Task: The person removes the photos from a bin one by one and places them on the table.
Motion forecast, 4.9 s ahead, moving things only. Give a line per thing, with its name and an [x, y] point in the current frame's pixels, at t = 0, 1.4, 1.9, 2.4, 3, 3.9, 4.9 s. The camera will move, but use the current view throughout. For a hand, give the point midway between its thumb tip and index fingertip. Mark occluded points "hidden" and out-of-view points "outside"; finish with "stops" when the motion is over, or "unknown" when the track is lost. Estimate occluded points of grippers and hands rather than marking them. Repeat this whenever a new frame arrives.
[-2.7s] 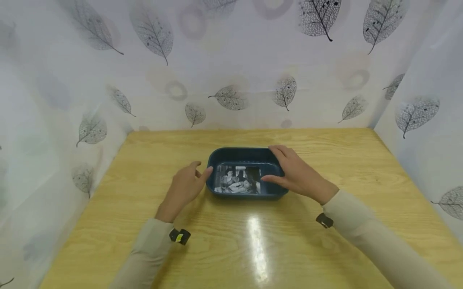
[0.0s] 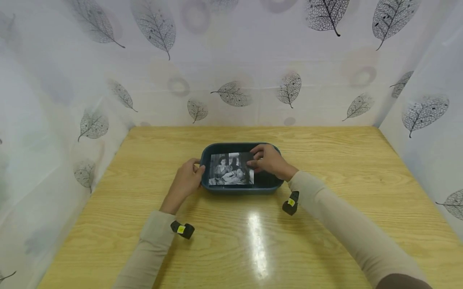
black-and-white photo of a seated person and a reclining person: [231, 169] [271, 139] [300, 139] [312, 147] [308, 159] [304, 164] [303, 164]
right hand: [248, 158] [290, 128] [320, 129] [331, 137] [324, 148] [320, 155] [315, 141]

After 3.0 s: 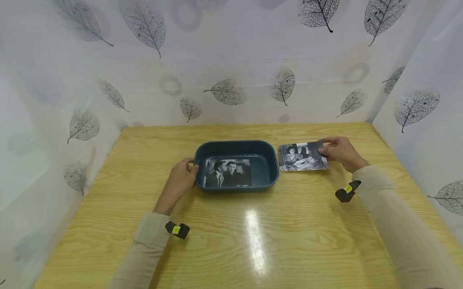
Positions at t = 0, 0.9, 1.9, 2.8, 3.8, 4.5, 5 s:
right hand: [319, 145] [314, 153] [310, 138] [257, 140] [241, 167] stops

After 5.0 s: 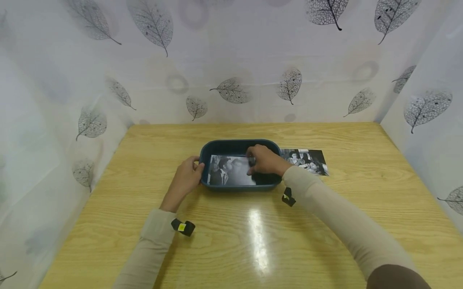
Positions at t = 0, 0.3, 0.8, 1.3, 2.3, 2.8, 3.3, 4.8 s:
black-and-white photo of two men in suits: [231, 170] [232, 169] [233, 169] [234, 165] [272, 139] [311, 138] [343, 148] [351, 163]
right hand: [246, 165] [247, 164] [245, 158] [247, 152] [286, 122] [325, 121] [358, 132] [365, 152]

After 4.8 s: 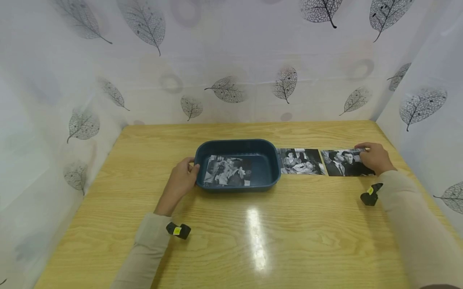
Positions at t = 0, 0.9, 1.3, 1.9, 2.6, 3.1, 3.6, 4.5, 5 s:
black-and-white photo of a group of people: [228, 171] [228, 171] [228, 171] [228, 171] [228, 171] [228, 171] [227, 171] [228, 165] [235, 155]
right hand: [361, 151] [358, 151] [359, 141] [316, 118] [251, 148] [243, 168] [243, 173] [243, 153] [250, 140]

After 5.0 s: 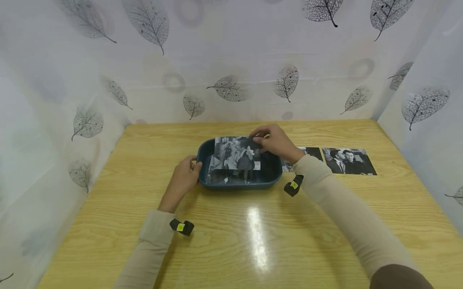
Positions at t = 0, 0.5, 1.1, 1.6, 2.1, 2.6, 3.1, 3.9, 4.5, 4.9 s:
black-and-white photo of a group of people: [237, 153] [257, 141] [294, 148] [314, 165] [314, 185] [312, 189] [312, 193] [304, 194] stops
right hand: [251, 139] [275, 126] [312, 132] [330, 151] [328, 170] [325, 176] [323, 178] [320, 159] [282, 139] [258, 147]

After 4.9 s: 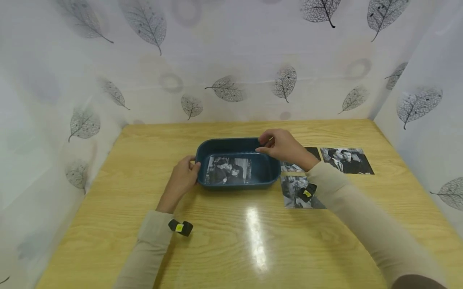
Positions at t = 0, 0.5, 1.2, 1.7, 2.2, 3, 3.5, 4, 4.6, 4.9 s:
black-and-white photo of people huddled together: [229, 170] [229, 170] [229, 170] [227, 170] [227, 169] [237, 155] [269, 143] [314, 149] [354, 175] [361, 183]
right hand: [257, 147] [244, 160] [244, 167] [244, 165] [244, 159] [253, 141] [287, 127] [333, 130] [368, 160] [374, 168]

